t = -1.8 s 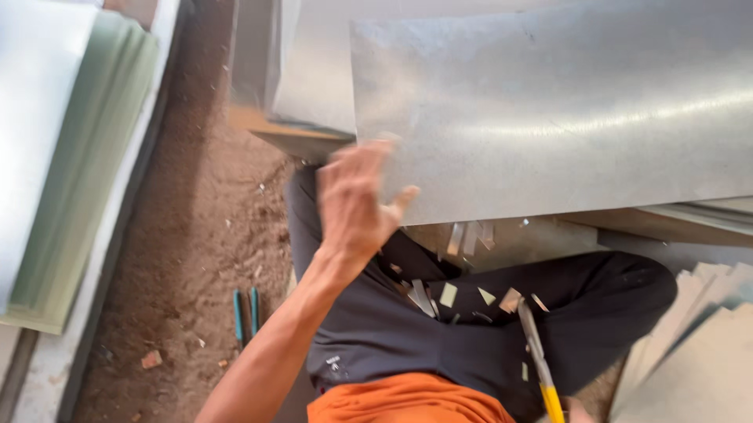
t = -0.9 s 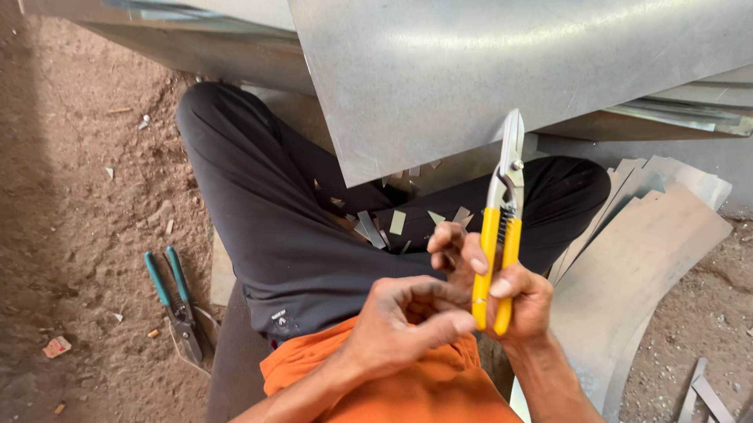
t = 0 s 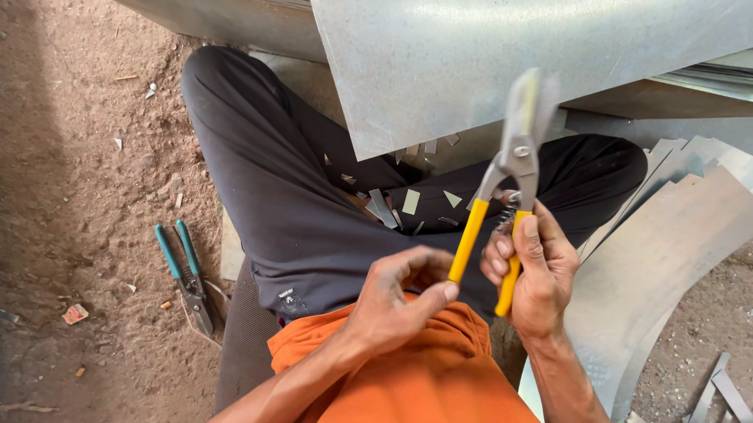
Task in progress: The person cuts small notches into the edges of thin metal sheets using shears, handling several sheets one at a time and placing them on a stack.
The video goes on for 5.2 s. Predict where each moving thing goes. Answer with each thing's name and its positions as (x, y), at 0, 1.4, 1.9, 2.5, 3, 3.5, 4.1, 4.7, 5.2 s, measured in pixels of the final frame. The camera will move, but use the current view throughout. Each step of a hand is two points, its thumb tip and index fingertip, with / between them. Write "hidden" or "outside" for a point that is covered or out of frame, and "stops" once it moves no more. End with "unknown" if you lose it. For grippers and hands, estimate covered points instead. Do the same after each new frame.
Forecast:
yellow-handled metal shears: (511, 190) (445, 241) (444, 240) (446, 227) (460, 235) (495, 227) (478, 227) (450, 226) (526, 248)
thin metal sheet: (518, 53) (518, 53) (518, 53) (518, 53) (518, 53) (518, 53) (518, 53) (518, 53) (496, 35)
left hand: (456, 291)/(454, 269) (414, 161)/(407, 206) (415, 167)/(406, 207) (430, 162)/(419, 203) (474, 169)/(454, 206) (499, 233)/(500, 187) (465, 231)/(454, 192) (452, 227)/(458, 215) (383, 141)/(390, 134)
right hand: (531, 225)/(508, 199) (504, 334)/(510, 304) (503, 331)/(508, 310) (516, 307)/(499, 284) (510, 301)/(488, 306) (475, 301)/(459, 295) (465, 284)/(473, 270) (444, 296)/(447, 302) (478, 286)/(467, 274)

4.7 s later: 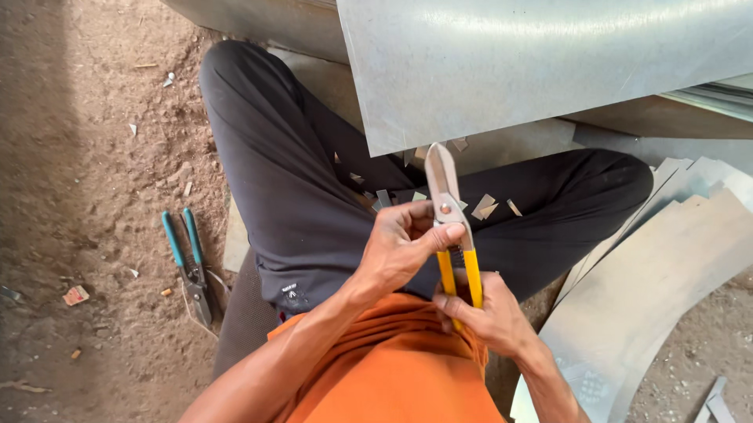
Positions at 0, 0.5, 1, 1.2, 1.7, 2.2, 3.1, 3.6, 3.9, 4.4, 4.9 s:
yellow-handled metal shears: (454, 233) (529, 262) (441, 217) (438, 211) (452, 220) (499, 256) (515, 242) (495, 265) (538, 270) (528, 255) (526, 248)
thin metal sheet: (529, 59) (522, 55) (505, 62) (493, 65) (516, 85) (407, 87) (417, 102) (409, 79) (395, 80) (463, 101) (450, 109)
left hand: (456, 234)/(463, 222) (395, 144)/(402, 138) (399, 146)/(401, 123) (394, 145)/(396, 121) (414, 78)/(400, 128) (491, 179)/(487, 176) (516, 195)/(515, 189) (547, 178)/(529, 184) (519, 189)/(510, 180) (540, 197)/(533, 192) (530, 199)/(524, 190)
right hand: (443, 302)/(446, 309) (477, 295)/(467, 283) (442, 277)/(426, 246) (441, 268)/(429, 246) (453, 272)/(449, 270) (472, 311)/(457, 277) (490, 289)/(483, 278) (487, 312)/(485, 307) (499, 309)/(495, 299) (497, 299)/(489, 280) (493, 286)/(486, 279)

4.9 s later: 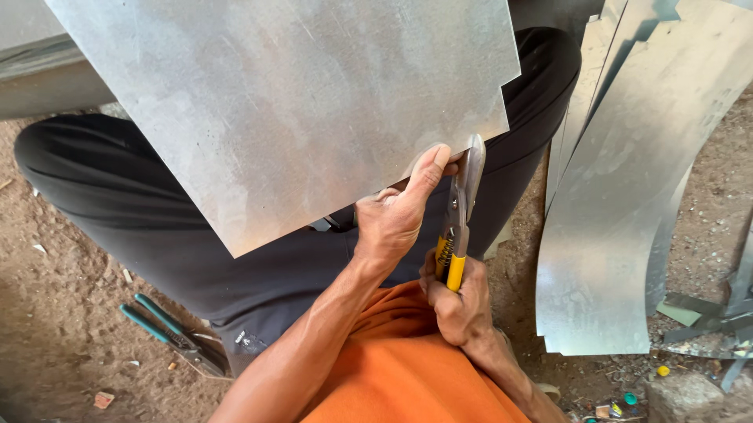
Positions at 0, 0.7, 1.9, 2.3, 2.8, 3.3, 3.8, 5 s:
yellow-handled metal shears: (460, 221) (382, 251) (451, 269) (438, 270) (352, 251) (402, 249) (434, 248) (319, 191)
thin metal sheet: (306, 100) (173, 132) (206, 137) (201, 139) (307, 100) (318, 89) outside (88, 3)
left hand: (435, 167)/(434, 153) (247, 259)/(224, 224) (324, 242)/(310, 238) (77, 237)/(90, 230) (254, 239)/(238, 233) (214, 168)/(223, 188) (242, 152)/(281, 134) (134, 216)/(139, 192)
right hand: (433, 282)/(427, 274) (424, 319)/(385, 257) (461, 336)/(458, 326) (452, 321)/(448, 314) (387, 322)/(367, 276) (447, 300)/(444, 295) (449, 292)/(446, 285) (361, 237)/(330, 213)

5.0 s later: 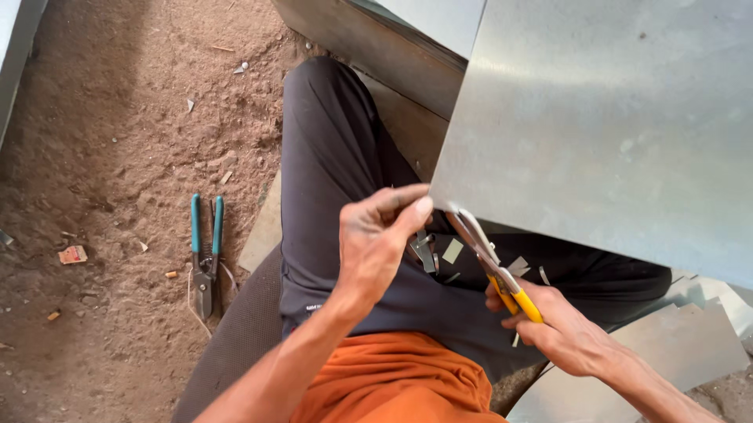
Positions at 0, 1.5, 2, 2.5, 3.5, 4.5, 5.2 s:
yellow-handled metal shears: (495, 266) (499, 322) (504, 306) (499, 308) (545, 351) (501, 353) (469, 286)
thin metal sheet: (612, 123) (583, 149) (633, 194) (624, 212) (569, 188) (607, 184) (561, 148)
left hand: (426, 203)/(429, 186) (548, 221)/(536, 221) (524, 237)/(521, 231) (528, 243)/(525, 236) (595, 304)/(582, 292) (499, 225)/(492, 206) (467, 216)/(461, 218)
right hand: (520, 323)/(485, 284) (500, 379)/(492, 368) (484, 364)/(472, 339) (478, 358)/(471, 346) (512, 382)/(503, 354) (504, 414)/(488, 365) (467, 342)/(454, 308)

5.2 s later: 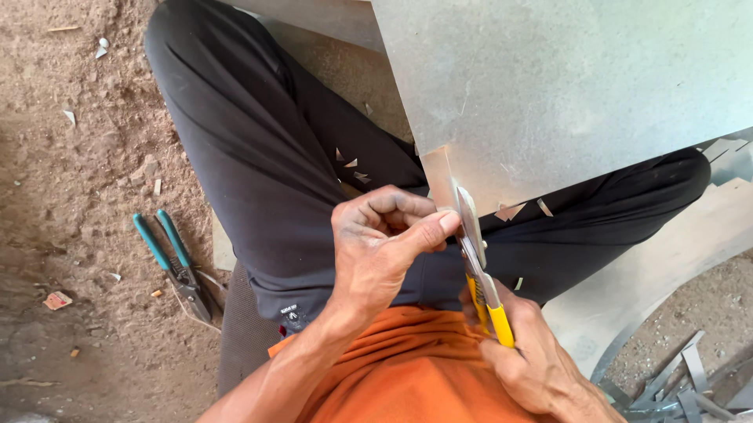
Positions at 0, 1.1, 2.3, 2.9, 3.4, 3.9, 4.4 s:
yellow-handled metal shears: (479, 268) (486, 261) (568, 298) (582, 259) (579, 251) (563, 271) (569, 256)
thin metal sheet: (565, 82) (580, 84) (552, 63) (571, 54) (556, 60) (572, 52) (556, 59)
left hand: (447, 217)/(442, 216) (480, 242)/(471, 239) (612, 236)/(593, 221) (607, 217)/(600, 201) (603, 222)/(596, 206) (644, 228)/(630, 205) (622, 224)/(612, 206)
right hand: (487, 342)/(467, 296) (497, 315)/(498, 308) (535, 343)/(524, 294) (547, 310)/(543, 257) (540, 296)/(529, 292) (537, 334)/(523, 277) (554, 314)/(541, 298)

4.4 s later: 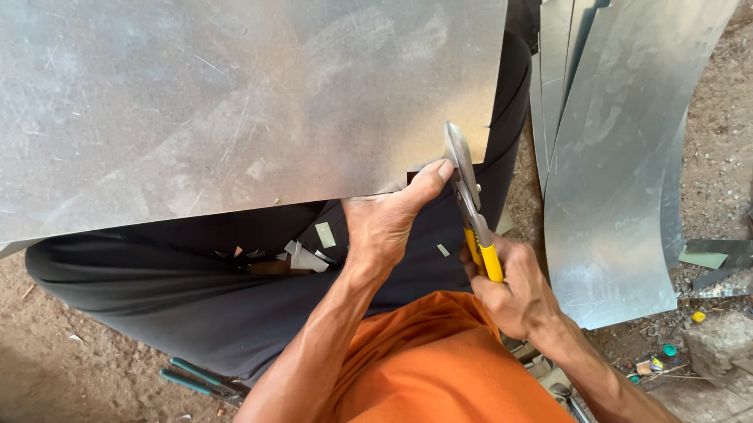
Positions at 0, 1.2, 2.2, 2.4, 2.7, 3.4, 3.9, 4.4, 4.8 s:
yellow-handled metal shears: (472, 209) (467, 242) (426, 235) (423, 240) (442, 237) (409, 246) (433, 237) (426, 238) (437, 248)
thin metal sheet: (253, 100) (219, 106) (186, 133) (195, 136) (186, 126) (721, 148) (671, 187) stops
thin metal sheet: outside outside outside outside outside outside outside (46, 2) outside
left hand: (443, 169)/(433, 155) (315, 187)/(299, 202) (284, 251)/(253, 215) (294, 249)/(264, 235) (326, 265)/(277, 229) (577, 286)/(565, 239) (564, 271)/(576, 231) (131, 105)/(40, 67) (341, 263)/(324, 233)
right hand: (482, 276)/(473, 264) (485, 295)/(480, 293) (481, 302)/(457, 266) (476, 295)/(462, 277) (491, 283)/(491, 270) (443, 311)/(434, 299) (447, 301)/(438, 292) (449, 294)/(439, 285) (450, 293)/(448, 282)

